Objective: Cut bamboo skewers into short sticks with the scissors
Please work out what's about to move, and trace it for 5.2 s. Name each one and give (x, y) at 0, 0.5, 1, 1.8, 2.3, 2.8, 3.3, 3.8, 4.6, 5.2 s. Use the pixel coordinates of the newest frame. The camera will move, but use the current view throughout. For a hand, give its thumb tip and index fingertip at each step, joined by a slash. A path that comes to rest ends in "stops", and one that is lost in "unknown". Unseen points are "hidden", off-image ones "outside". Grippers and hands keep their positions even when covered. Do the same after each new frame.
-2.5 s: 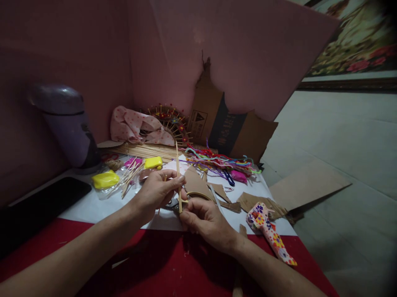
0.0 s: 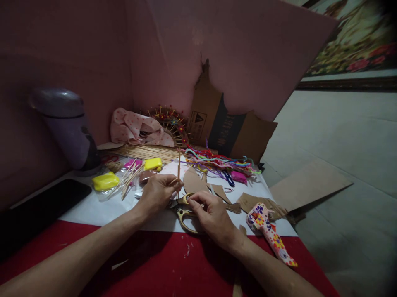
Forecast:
gold-handled scissors: (185, 212) (184, 211) (181, 210) (194, 189) (205, 183) (203, 184) stops
bunch of bamboo skewers: (179, 175) (181, 177) (176, 167) (151, 147) (171, 174) (170, 183) stops
left hand: (183, 184)/(179, 193) (184, 188)/(177, 199) (183, 179)/(182, 189) (168, 160)/(163, 168) (175, 187)/(169, 190) (165, 199)/(157, 199) (163, 200)/(156, 200) (164, 200)/(155, 201) (162, 200)/(157, 201) (164, 199)/(159, 201)
right hand: (190, 200)/(187, 206) (191, 217)/(188, 213) (194, 218)/(187, 214) (196, 198)/(192, 189) (204, 193)/(202, 188) (201, 198)/(202, 190) (202, 200)/(201, 191) (200, 205)/(199, 191) stops

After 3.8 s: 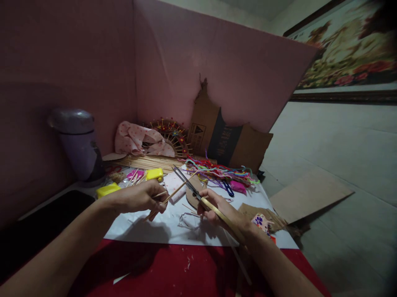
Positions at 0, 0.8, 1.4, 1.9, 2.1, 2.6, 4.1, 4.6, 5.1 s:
left hand: (166, 211)/(158, 212) (165, 211)/(160, 212) (167, 210)/(162, 212) (168, 210)/(161, 210) (168, 210)/(163, 211) (165, 208)/(160, 210) (166, 198)/(155, 203) (173, 199)/(170, 207) (176, 196)/(172, 205)
right hand: (201, 216)/(200, 202) (203, 217)/(200, 200) (202, 215)/(201, 200) (203, 217)/(200, 201) (202, 216)/(200, 200) (201, 213)/(203, 206) (198, 209)/(204, 205) (208, 205)/(201, 201) (206, 208)/(200, 199)

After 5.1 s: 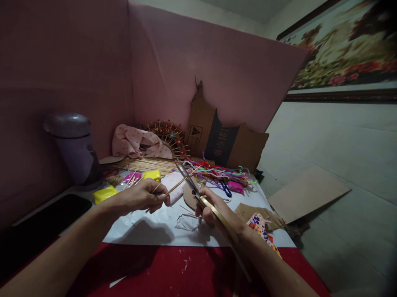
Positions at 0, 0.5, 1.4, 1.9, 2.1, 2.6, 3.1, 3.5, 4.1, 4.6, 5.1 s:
gold-handled scissors: (201, 198) (200, 198) (199, 199) (199, 199) (200, 196) (218, 191) (214, 193) (213, 193) (220, 191) stops
bunch of bamboo skewers: (171, 191) (169, 191) (168, 195) (169, 195) (167, 194) (190, 205) (193, 215) (194, 214) (186, 188) (181, 191) (180, 188)
left hand: (172, 198)/(169, 206) (170, 199)/(167, 206) (170, 203)/(164, 210) (172, 203)/(168, 209) (171, 200)/(168, 207) (188, 219)/(185, 229) (196, 225)/(198, 233) (196, 223)/(197, 232) (190, 204)/(190, 212) (181, 201)/(182, 205) (179, 201)/(181, 206)
right hand: (202, 208)/(197, 200) (199, 211)/(197, 202) (199, 215)/(198, 204) (200, 212)/(197, 203) (200, 209)/(197, 200) (203, 194)/(210, 187) (201, 198)/(206, 190) (200, 198)/(205, 190) (204, 195)/(212, 185) (209, 190)/(212, 183) (209, 190)/(211, 185)

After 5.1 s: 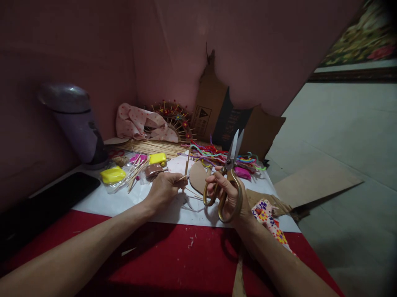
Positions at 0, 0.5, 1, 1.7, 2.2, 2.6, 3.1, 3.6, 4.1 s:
gold-handled scissors: (228, 177) (228, 177) (226, 178) (225, 177) (222, 182) (209, 177) (202, 189) stops
bunch of bamboo skewers: (186, 171) (184, 169) (190, 181) (201, 206) (191, 209) (174, 181) (168, 184) stops
right hand: (217, 173)/(219, 169) (219, 172)/(219, 169) (213, 176)/(217, 169) (209, 184)/(216, 172) (207, 185)/(215, 177) (221, 190)/(203, 179) (209, 211)/(195, 191) stops

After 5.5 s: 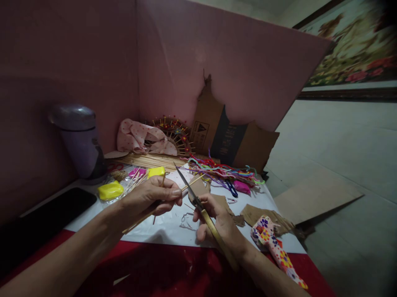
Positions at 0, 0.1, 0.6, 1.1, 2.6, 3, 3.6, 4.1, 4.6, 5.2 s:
gold-handled scissors: (202, 210) (201, 210) (202, 213) (202, 212) (202, 207) (199, 208) (200, 205) (201, 199) (195, 205) (195, 204)
bunch of bamboo skewers: (167, 202) (166, 202) (167, 202) (167, 202) (164, 198) (163, 196) (162, 190) (160, 189) (159, 188) (166, 205)
left hand: (183, 193)/(180, 204) (182, 194)/(179, 205) (182, 193)/(179, 205) (183, 194)/(179, 204) (181, 184)/(178, 196) (180, 181)/(173, 193) (178, 177)/(174, 187) (175, 176)/(170, 184) (172, 174)/(169, 182) (188, 189)/(182, 200)
right hand: (189, 235)/(196, 208) (189, 234)/(196, 210) (187, 232)/(200, 217) (188, 230)/(198, 216) (192, 225)/(195, 207) (187, 226)/(193, 208) (189, 216)/(196, 203) (193, 212)/(199, 196) (202, 216)/(196, 199) (204, 202)/(202, 203)

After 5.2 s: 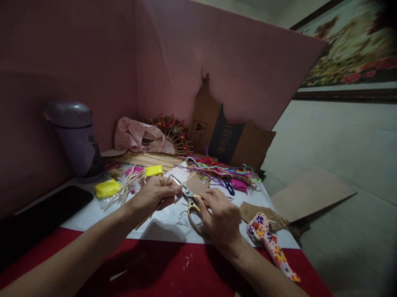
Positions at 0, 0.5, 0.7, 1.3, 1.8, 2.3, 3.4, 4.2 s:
bunch of bamboo skewers: (163, 202) (177, 204) (179, 205) (179, 207) (179, 209) (168, 219) (183, 209) (156, 188)
left hand: (185, 187)/(179, 197) (192, 204)/(181, 213) (193, 207)/(179, 216) (190, 209)/(179, 217) (193, 207)/(182, 216) (194, 209)/(187, 219) (192, 191)/(187, 200) (167, 171)/(161, 180)
right hand: (200, 200)/(199, 200) (200, 200)/(196, 195) (199, 201)/(197, 199) (197, 204)/(198, 205) (195, 204)/(199, 212) (207, 190)/(207, 201) (183, 218)/(187, 223) (186, 215)/(186, 223)

